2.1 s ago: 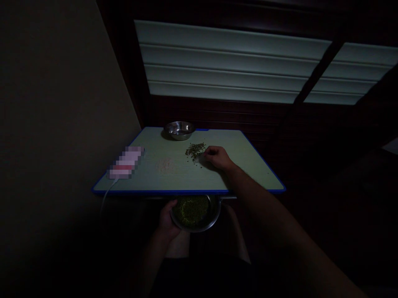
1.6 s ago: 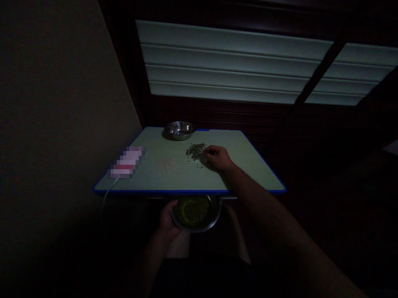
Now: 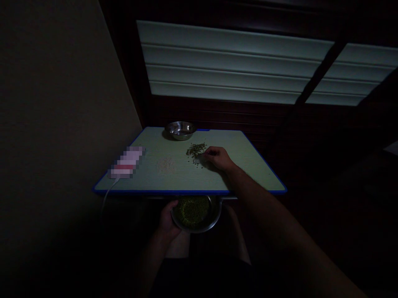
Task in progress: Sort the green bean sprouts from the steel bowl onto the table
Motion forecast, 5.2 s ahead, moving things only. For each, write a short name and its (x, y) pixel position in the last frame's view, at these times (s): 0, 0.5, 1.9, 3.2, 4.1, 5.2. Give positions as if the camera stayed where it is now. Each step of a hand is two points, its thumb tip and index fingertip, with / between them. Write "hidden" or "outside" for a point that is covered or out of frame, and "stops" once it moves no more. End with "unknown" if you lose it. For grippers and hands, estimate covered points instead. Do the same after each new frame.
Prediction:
steel bowl of green mung beans: (196, 213) (196, 213) (196, 213) (195, 212) (189, 210) (183, 211)
clear plastic scraper: (201, 156) (200, 160) (190, 157) (196, 166) (189, 182) (183, 183)
left hand: (179, 202)/(183, 195) (179, 202)/(184, 195) (178, 202)/(182, 198) (178, 202)/(182, 198) (171, 201)/(176, 193) (164, 202)/(169, 194)
right hand: (204, 156)/(204, 157) (203, 158)/(204, 158) (195, 155)/(196, 156) (201, 169)/(199, 162) (195, 184)/(190, 176) (189, 184)/(184, 177)

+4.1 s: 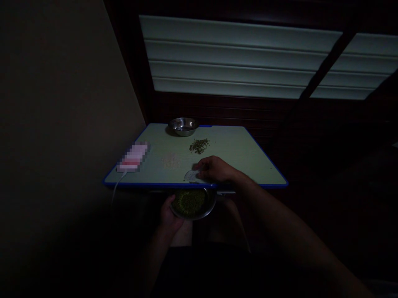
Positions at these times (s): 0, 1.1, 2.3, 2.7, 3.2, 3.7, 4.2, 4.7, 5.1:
clear plastic scraper: (192, 176) (187, 176) (216, 142) (219, 139) (213, 142) (216, 133) (210, 140) (207, 146) (205, 151)
left hand: (176, 194)/(180, 187) (169, 195)/(174, 187) (178, 196)/(182, 192) (179, 196)/(182, 192) (180, 196)/(182, 191) (179, 197)/(183, 192) (181, 197)/(184, 193) (182, 197)/(187, 190) (184, 197)/(188, 190)
right hand: (198, 177)/(194, 170) (193, 178)/(188, 171) (221, 144)/(218, 143) (223, 142)/(221, 140) (215, 145)/(214, 142) (221, 136)/(219, 133) (216, 139)/(212, 138) (214, 149)/(210, 147) (209, 154)/(205, 152)

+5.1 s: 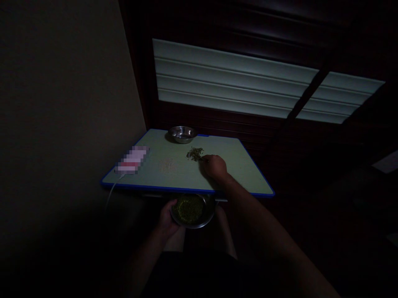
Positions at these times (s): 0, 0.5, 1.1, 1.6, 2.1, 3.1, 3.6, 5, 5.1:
clear plastic scraper: (201, 159) (204, 156) (210, 155) (209, 151) (206, 158) (205, 161) (203, 163) (204, 165) (201, 167)
right hand: (204, 162)/(201, 160) (209, 159)/(207, 157) (217, 158)/(214, 156) (213, 153)/(211, 152) (213, 158)/(210, 158) (212, 162)/(210, 163) (210, 163)/(206, 163) (209, 166)/(209, 167) (206, 167)/(207, 168)

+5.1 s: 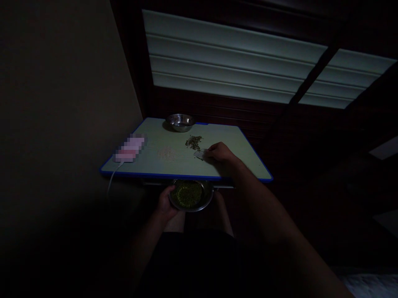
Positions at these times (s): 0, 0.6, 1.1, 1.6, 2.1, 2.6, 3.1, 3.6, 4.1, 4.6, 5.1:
clear plastic scraper: (200, 155) (192, 161) (188, 166) (186, 169) (186, 170) (209, 142) (205, 145) (206, 148) (206, 145) (206, 149) (207, 150)
right hand: (205, 155)/(206, 156) (198, 162)/(198, 163) (196, 167)/(195, 168) (194, 170)/(194, 170) (195, 171)/(195, 171) (215, 147)/(213, 145) (210, 148)/(208, 146) (212, 150)/(210, 149) (211, 148)/(208, 146) (212, 150)/(210, 150) (215, 151)/(212, 151)

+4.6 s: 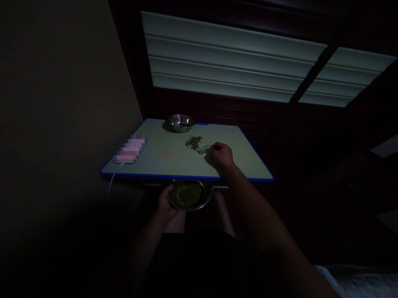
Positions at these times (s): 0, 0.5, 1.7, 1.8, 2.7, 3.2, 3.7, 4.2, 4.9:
clear plastic scraper: (206, 149) (207, 151) (199, 155) (199, 153) (194, 163) (191, 168) (190, 169) (192, 164) (207, 148)
right hand: (212, 150)/(210, 150) (215, 151)/(212, 151) (205, 155)/(205, 156) (207, 154)/(205, 153) (202, 164)/(202, 163) (198, 169)/(199, 168) (198, 171)/(199, 170) (199, 166)/(201, 165) (213, 151)/(212, 151)

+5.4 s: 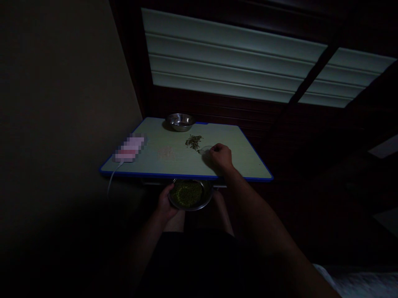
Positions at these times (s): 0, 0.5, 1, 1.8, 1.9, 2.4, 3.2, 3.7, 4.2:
clear plastic scraper: (205, 150) (205, 148) (203, 150) (203, 151) (202, 151) (201, 151) (194, 159) (189, 167) (187, 170)
right hand: (211, 152)/(210, 152) (211, 151)/(210, 151) (210, 151)/(208, 151) (209, 152)/(208, 153) (209, 152)/(208, 152) (208, 153)/(207, 153) (201, 160)/(201, 160) (198, 167)/(196, 167) (196, 170)/(196, 171)

